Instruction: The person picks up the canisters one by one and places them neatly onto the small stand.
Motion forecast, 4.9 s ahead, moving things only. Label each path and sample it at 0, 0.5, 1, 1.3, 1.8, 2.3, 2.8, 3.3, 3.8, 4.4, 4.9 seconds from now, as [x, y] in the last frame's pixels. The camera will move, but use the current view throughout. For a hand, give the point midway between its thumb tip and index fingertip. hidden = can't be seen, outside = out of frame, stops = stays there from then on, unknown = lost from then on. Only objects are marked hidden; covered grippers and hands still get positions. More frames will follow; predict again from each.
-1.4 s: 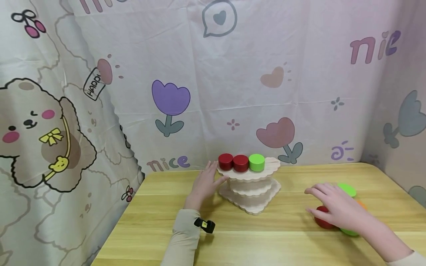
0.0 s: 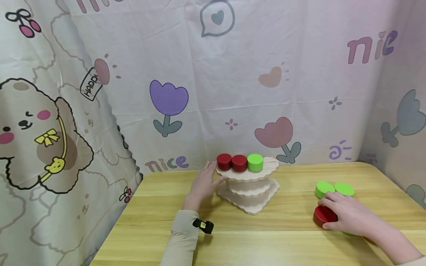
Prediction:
red round canister: [324, 216] [323, 214] [316, 204] [310, 194] [298, 178] [284, 166] [275, 160] [270, 157] stops
right hand: [319, 219] [317, 216] [311, 205] [304, 196] [293, 179] [280, 167] [270, 159] [266, 157] [264, 157] [271, 161] [283, 170]

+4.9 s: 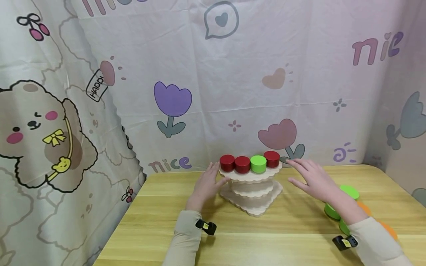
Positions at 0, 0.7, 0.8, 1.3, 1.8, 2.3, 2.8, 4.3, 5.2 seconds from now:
green round canister: [346, 228] [346, 228] [346, 228] [346, 228] [349, 225] [350, 225] [349, 226] [303, 218] [270, 206]
right hand: [286, 172] [309, 191] [313, 194] [332, 213] [340, 225] [344, 229] [344, 229] [294, 222] [264, 210]

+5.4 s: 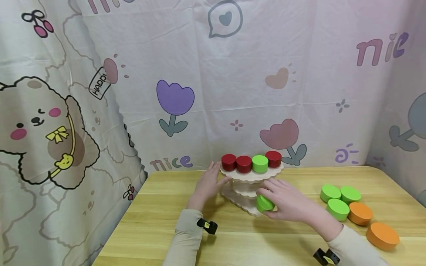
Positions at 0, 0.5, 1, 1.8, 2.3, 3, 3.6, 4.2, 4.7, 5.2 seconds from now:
green round canister: [265, 203] [253, 196] [249, 193] [248, 189] stops
right hand: [258, 207] [246, 199] [242, 197] [242, 195] [245, 193] [269, 197] [303, 203] [338, 215] [355, 226] [364, 230]

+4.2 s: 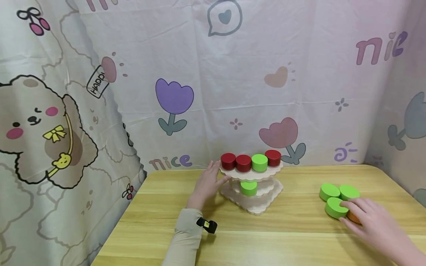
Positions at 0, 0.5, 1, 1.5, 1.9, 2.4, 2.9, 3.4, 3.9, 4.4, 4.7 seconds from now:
orange round canister: [381, 233] [381, 233] [381, 233] [380, 234] [376, 233] [361, 230] [344, 228] [320, 218] [301, 210] [289, 205] [284, 202]
right hand: [337, 214] [354, 225] [363, 229] [368, 231] [366, 232] [350, 230] [332, 229] [309, 220] [292, 211] [280, 207] [275, 204]

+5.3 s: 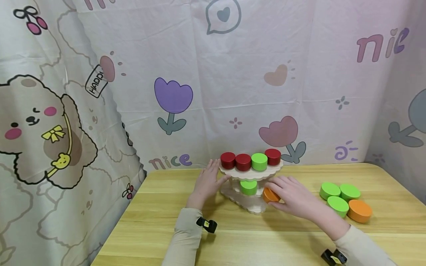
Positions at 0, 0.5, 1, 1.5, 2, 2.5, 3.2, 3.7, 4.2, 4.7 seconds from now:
orange round canister: [272, 194] [269, 191] [267, 188] [266, 188] stops
right hand: [264, 197] [261, 194] [261, 194] [260, 193] [257, 192] [257, 190] [261, 191] [261, 190] [270, 192] [289, 199]

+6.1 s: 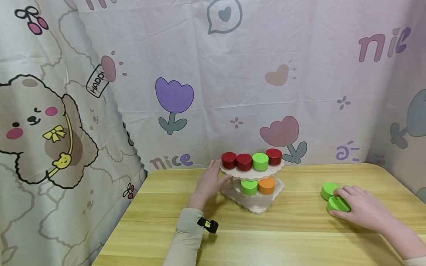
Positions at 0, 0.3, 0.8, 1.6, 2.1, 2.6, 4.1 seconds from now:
green round canister: [337, 206] [338, 206] [337, 207] [324, 210] [297, 217] [272, 218] [244, 209]
right hand: [330, 207] [333, 209] [333, 209] [318, 211] [291, 219] [266, 220] [239, 211]

